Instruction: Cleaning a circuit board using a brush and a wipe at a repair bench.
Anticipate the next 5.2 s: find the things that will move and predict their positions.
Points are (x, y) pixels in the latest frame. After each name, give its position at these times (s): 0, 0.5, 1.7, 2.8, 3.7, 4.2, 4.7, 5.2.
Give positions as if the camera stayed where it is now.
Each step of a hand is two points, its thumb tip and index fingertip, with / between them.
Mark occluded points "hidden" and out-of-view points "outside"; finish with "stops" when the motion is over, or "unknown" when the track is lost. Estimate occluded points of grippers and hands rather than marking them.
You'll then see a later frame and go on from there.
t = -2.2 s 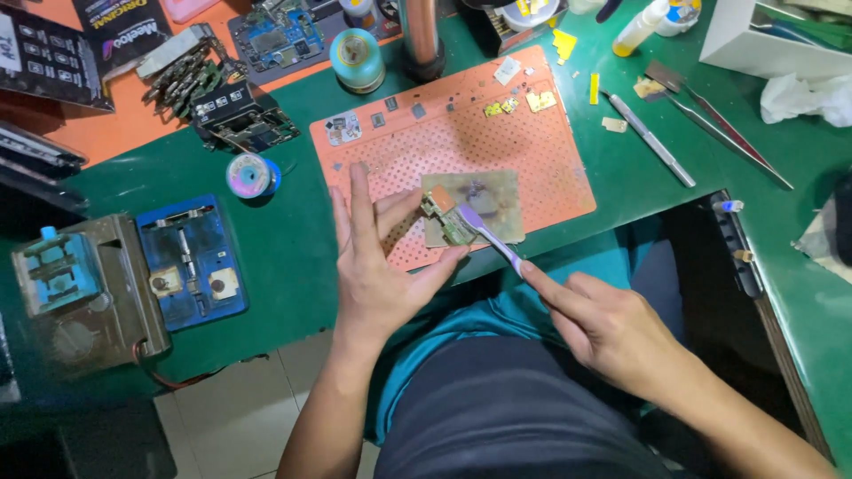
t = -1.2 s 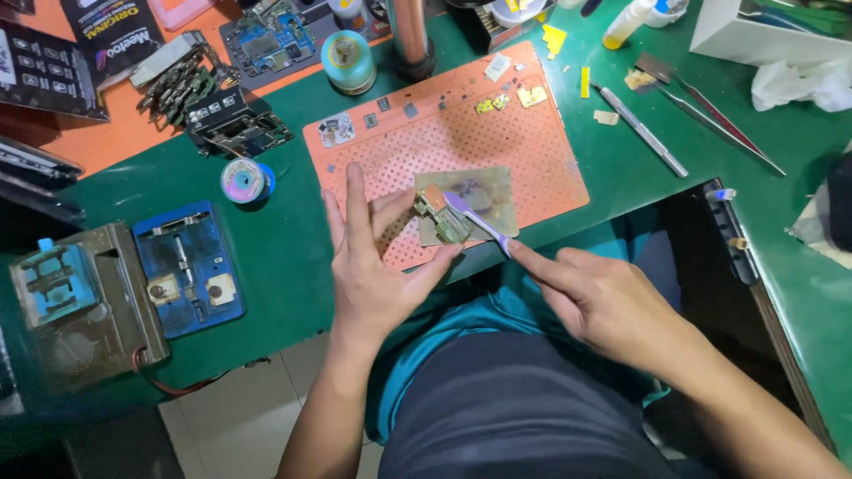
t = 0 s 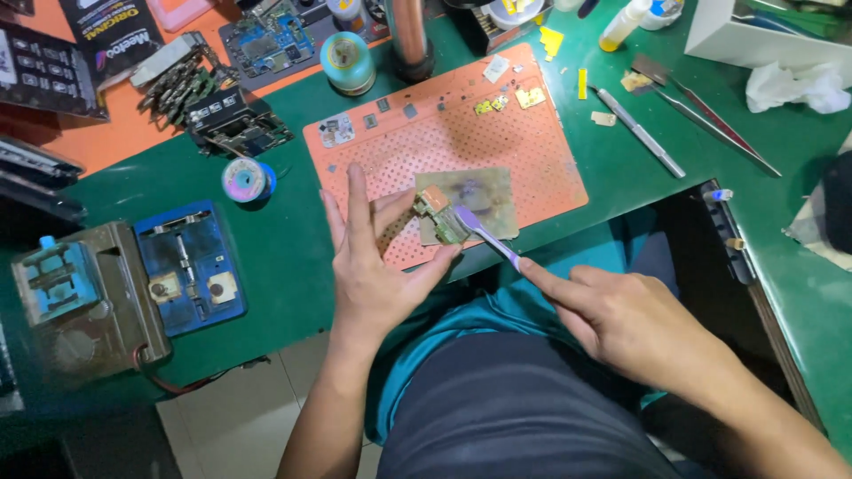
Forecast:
small green circuit board: (441, 217) (440, 218) (439, 218) (439, 219) (441, 219) (450, 223) (465, 256) (597, 210)
purple and white toothbrush: (511, 255) (505, 250) (502, 248) (503, 253) (502, 249) (608, 272) (798, 116) outside
crumpled white wipe: (795, 88) (795, 88) (795, 88) (795, 88) (795, 88) (795, 88) (788, 86) (710, 121)
left hand: (458, 247)/(356, 174) (456, 246)/(350, 173) (459, 248)/(352, 174) (456, 249)/(351, 174) (459, 248)/(353, 176) (459, 250)/(358, 180) (458, 294)/(338, 241) (544, 282)/(434, 112)
right hand: (559, 309)/(517, 260) (553, 297)/(514, 251) (553, 305)/(516, 258) (561, 304)/(513, 255) (556, 300)/(514, 253) (624, 314)/(601, 260) (780, 117)/(800, 102) (783, 141)/(766, 123)

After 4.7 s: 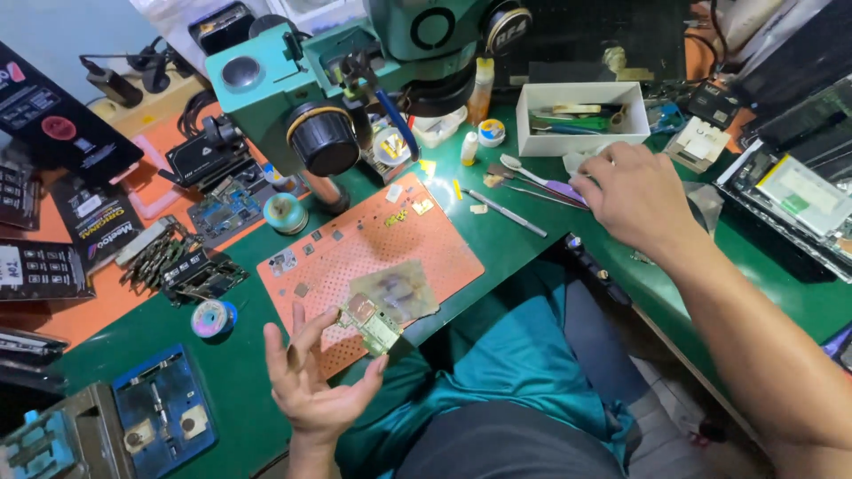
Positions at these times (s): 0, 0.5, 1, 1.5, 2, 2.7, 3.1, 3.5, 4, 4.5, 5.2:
small green circuit board: (371, 323) (407, 267) (418, 237) (478, 192) (478, 199) (463, 211) (461, 194) (455, 217) (420, 212) (419, 191) (420, 220)
purple and white toothbrush: (554, 186) (553, 153) stops
crumpled white wipe: (580, 164) (508, 198) (436, 240) (477, 207) (474, 212) (456, 213) (453, 211) (442, 230) (460, 254) (487, 241) (470, 195)
left hand: (380, 357)/(269, 329) (404, 321)/(289, 237) (419, 295)/(338, 163) (466, 224)/(444, 186) (450, 235)/(441, 207) (443, 231)/(429, 217) (442, 224)/(431, 218) (432, 247)/(402, 151) (436, 268)/(369, 138) (430, 268)/(325, 120) (375, 230)/(369, 117)
right hand: (573, 185)/(586, 173) (532, 204)/(522, 197) (450, 231)/(428, 195) (507, 212)/(487, 151) (486, 220)/(484, 148) (469, 237)/(464, 153) (462, 214)/(465, 209) (464, 229)/(458, 223) (466, 246)/(454, 239) (481, 218)/(481, 235) (460, 230)/(460, 188)

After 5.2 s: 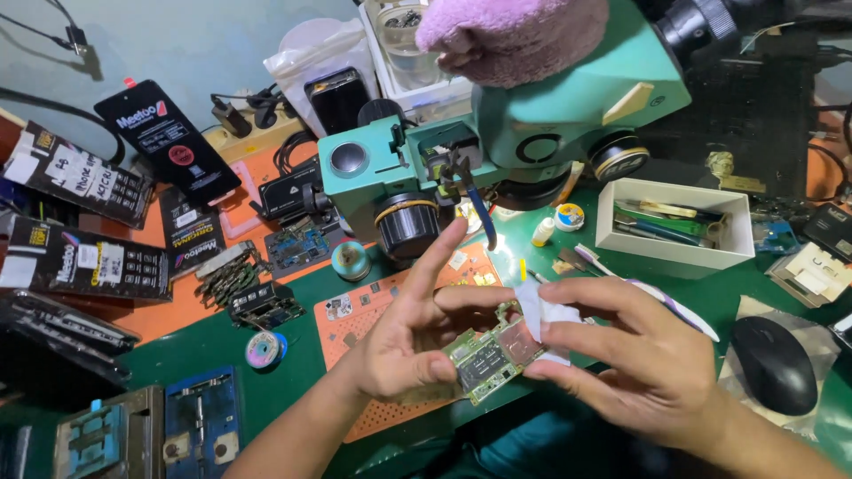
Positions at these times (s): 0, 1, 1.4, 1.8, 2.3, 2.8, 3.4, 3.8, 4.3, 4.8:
small green circuit board: (494, 357) (479, 342) (479, 342) (479, 342) (459, 344) (495, 345) (479, 327) (479, 324) (494, 332) (497, 341)
crumpled white wipe: (546, 318) (543, 320) (544, 321) (541, 321) (583, 368) (707, 288) stops
cream and black folding magnifier: (670, 210) (670, 210) (670, 210) (670, 210) (670, 210) (670, 209) (781, 203) (614, 337) (568, 395) (565, 421)
left hand: (448, 368)/(459, 228) (433, 328)/(471, 230) (434, 331)/(472, 231) (435, 331)/(474, 233) (419, 345)/(474, 225) (449, 319)/(523, 279) (428, 296)/(508, 277) (428, 299)/(504, 274) (444, 307)/(511, 274) (447, 326)/(520, 274)
right hand: (534, 373)/(543, 332) (514, 365)/(525, 334) (513, 363)/(523, 336) (513, 367)/(524, 338) (590, 383)/(601, 374) (691, 211)/(683, 201) (778, 229)/(787, 214) (592, 357)/(604, 295) (557, 424)/(558, 357) (549, 447)/(562, 369)

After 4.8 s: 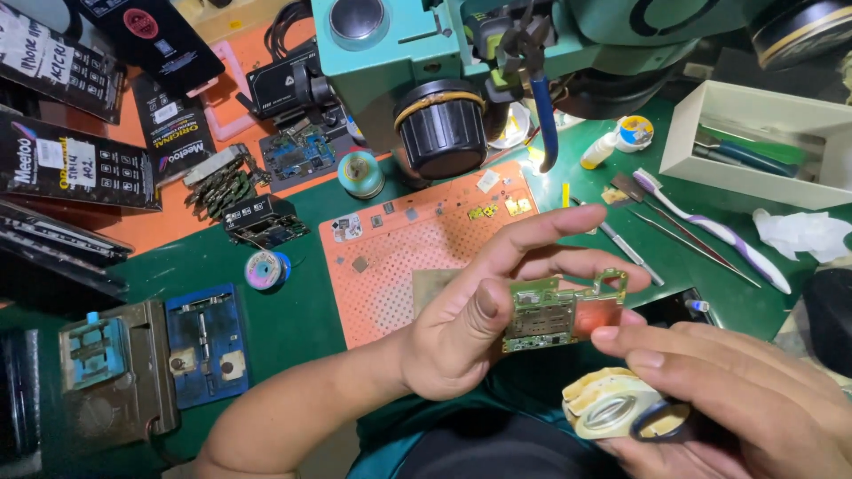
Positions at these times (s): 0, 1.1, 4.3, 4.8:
small green circuit board: (562, 314) (546, 302) (543, 303) (552, 306)
cream and black folding magnifier: (628, 407) (606, 385) hidden hidden
left hand: (499, 295)/(596, 216) (483, 272)/(562, 184) (481, 276)/(565, 185) (484, 289)/(578, 182)
right hand: (600, 432)/(637, 346) (606, 427)/(616, 329) unknown

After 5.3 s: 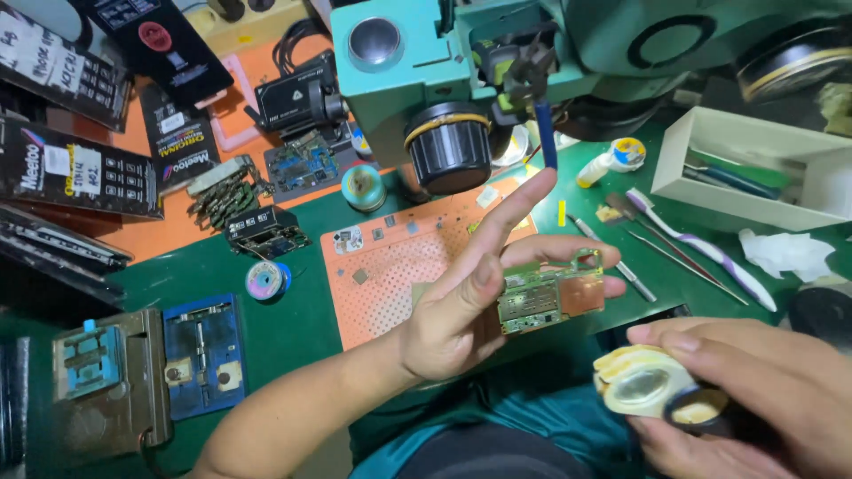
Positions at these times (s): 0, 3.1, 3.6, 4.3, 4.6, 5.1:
small green circuit board: (551, 297) (591, 318) (586, 318) (456, 313) (452, 312) (451, 323)
cream and black folding magnifier: (658, 387) (628, 421) (609, 413) (688, 405) (639, 462) (531, 440)
left hand: (495, 262)/(550, 175) (502, 273)/(559, 191) (496, 275)/(556, 192) (471, 344)/(468, 269) (440, 373)/(450, 292) (411, 353)/(413, 348)
right hand: (630, 417)/(668, 335) (617, 462)/(645, 360) (592, 455)/(618, 354) (673, 433)/(695, 358) outside/(638, 418) (535, 465)/(523, 433)

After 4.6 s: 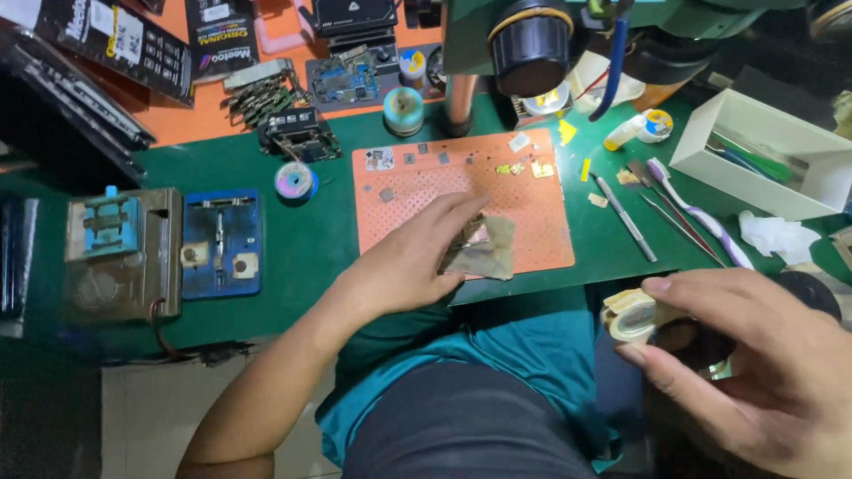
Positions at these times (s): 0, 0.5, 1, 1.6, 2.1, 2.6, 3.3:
small green circuit board: (467, 239) (463, 251) (470, 266) stops
cream and black folding magnifier: (648, 323) (521, 361) (501, 355) (529, 362) (546, 366) (520, 371) (494, 385)
left hand: (461, 274)/(485, 199) (435, 254)/(439, 248) (485, 363)/(484, 331) (520, 371)/(519, 351) (558, 411)/(540, 399) (524, 400)/(493, 390) (478, 438)/(470, 351)
right hand: (631, 352)/(656, 285) (522, 382)/(515, 355) (498, 383)/(495, 346) (518, 383)/(520, 349) (542, 360)/(562, 344) (627, 360)/(632, 325) (789, 313)/(840, 295)

